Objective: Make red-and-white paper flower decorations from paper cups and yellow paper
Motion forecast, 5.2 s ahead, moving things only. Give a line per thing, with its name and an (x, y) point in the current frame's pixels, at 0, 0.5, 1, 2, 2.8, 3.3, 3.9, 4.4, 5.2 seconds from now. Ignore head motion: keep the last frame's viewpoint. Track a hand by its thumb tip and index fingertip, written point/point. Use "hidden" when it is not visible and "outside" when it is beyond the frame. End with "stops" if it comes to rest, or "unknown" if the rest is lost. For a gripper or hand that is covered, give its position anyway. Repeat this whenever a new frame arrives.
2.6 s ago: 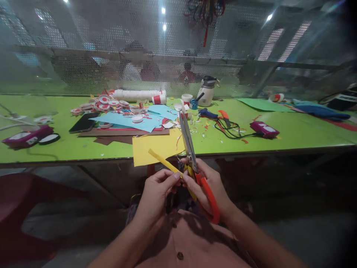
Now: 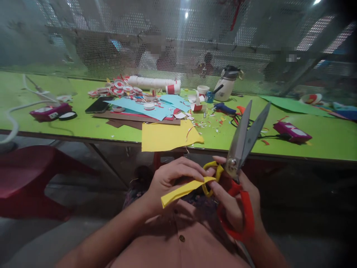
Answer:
scissors with red and yellow handles: (231, 173) (227, 176) (221, 176) (198, 186) (198, 177) (198, 179) stops
folded yellow paper strip: (186, 190) (177, 170) (185, 158) (166, 135) (169, 130) (169, 132) stops
left hand: (200, 183)/(209, 181) (195, 174)/(197, 172) (198, 171)/(197, 176) (177, 143)/(175, 148) (183, 139)/(181, 145) (183, 140)/(181, 146) (183, 141)/(180, 147) stops
right hand: (212, 180)/(216, 161) (207, 183)/(209, 165) (204, 178)/(205, 165) (193, 196)/(188, 181) (195, 188)/(187, 175) (195, 190)/(187, 177) (194, 192)/(187, 180) (195, 191)/(186, 180) (194, 191)/(187, 183)

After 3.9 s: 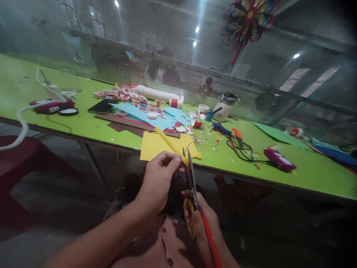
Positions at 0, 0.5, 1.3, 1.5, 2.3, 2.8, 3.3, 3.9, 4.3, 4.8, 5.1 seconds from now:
scissors with red and yellow handles: (194, 198) (194, 199) (193, 200) (193, 199) (193, 200) (192, 201) (192, 202) stops
right hand: (190, 211)/(181, 196) (191, 210)/(182, 197) (190, 210)/(181, 200) (190, 211)/(181, 201) (189, 211)/(181, 202) (188, 212)/(180, 203) (190, 212)/(180, 204) stops

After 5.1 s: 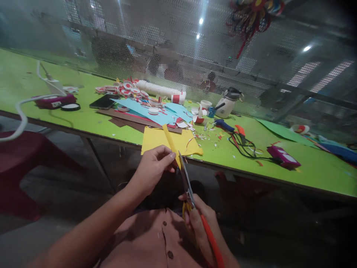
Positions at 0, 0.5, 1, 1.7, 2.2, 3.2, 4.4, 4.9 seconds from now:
folded yellow paper strip: (172, 147) (173, 147) (174, 149) (176, 152) (178, 152) (177, 155) stops
left hand: (180, 154)/(176, 160) (178, 155)/(175, 161) (179, 158)/(173, 163) (181, 162)/(175, 166) (181, 165)/(177, 169) stops

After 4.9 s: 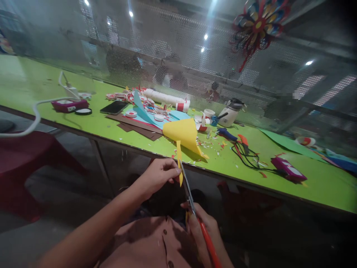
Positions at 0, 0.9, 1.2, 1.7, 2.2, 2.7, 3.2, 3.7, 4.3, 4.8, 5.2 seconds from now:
folded yellow paper strip: (180, 163) (175, 165) (174, 165) (176, 166) (177, 165) (175, 168) (176, 170) (177, 172) (177, 173) (178, 176) (179, 176)
left hand: (184, 171)/(180, 176) (178, 167)/(176, 173) (178, 167)/(176, 173) (179, 167)/(177, 173) (180, 166)/(177, 172) (178, 163)/(174, 168) (176, 165)/(172, 171) (177, 166)/(174, 172) (177, 168)/(174, 174) (179, 171)/(175, 177) (180, 170)/(176, 177)

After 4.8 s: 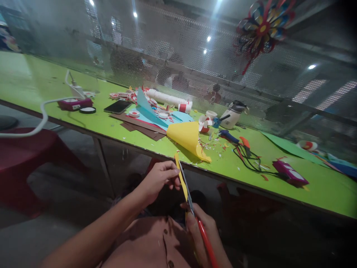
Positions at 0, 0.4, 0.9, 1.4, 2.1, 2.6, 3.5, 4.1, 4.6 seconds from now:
folded yellow paper strip: (181, 176) (182, 176) (181, 179) (180, 182) (181, 184) (182, 186) (180, 190) stops
right hand: (187, 212)/(180, 210) (187, 211)/(180, 211) (186, 213)/(180, 212) (186, 212)/(179, 211) (186, 211)/(177, 210) (187, 209)/(179, 210) (188, 212)/(179, 207) (187, 213)/(180, 211) (186, 212)/(180, 218)

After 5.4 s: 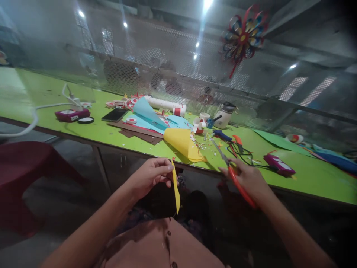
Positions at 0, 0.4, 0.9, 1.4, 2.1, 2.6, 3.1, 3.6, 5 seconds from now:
scissors with red and yellow handles: (228, 163) (218, 148) (229, 145) stops
folded yellow paper strip: (176, 186) (183, 165) (195, 145) (199, 144) (197, 144) (201, 147) (203, 154) (205, 156) (205, 161)
left hand: (176, 167)/(172, 173) (182, 148)/(177, 152) (192, 133)/(187, 136) (194, 133)/(191, 135) (189, 132)/(184, 134) (197, 151)/(209, 138) (200, 158)/(210, 153) (203, 157)/(202, 169) (203, 164)/(200, 179)
right hand: (221, 169)/(224, 162) (218, 151)/(220, 147) (208, 160)/(205, 151) (203, 163)/(209, 154) (204, 164)/(209, 157) (216, 153)/(215, 152) (214, 154)/(214, 151) (217, 157)/(215, 153) (217, 158)/(213, 161)

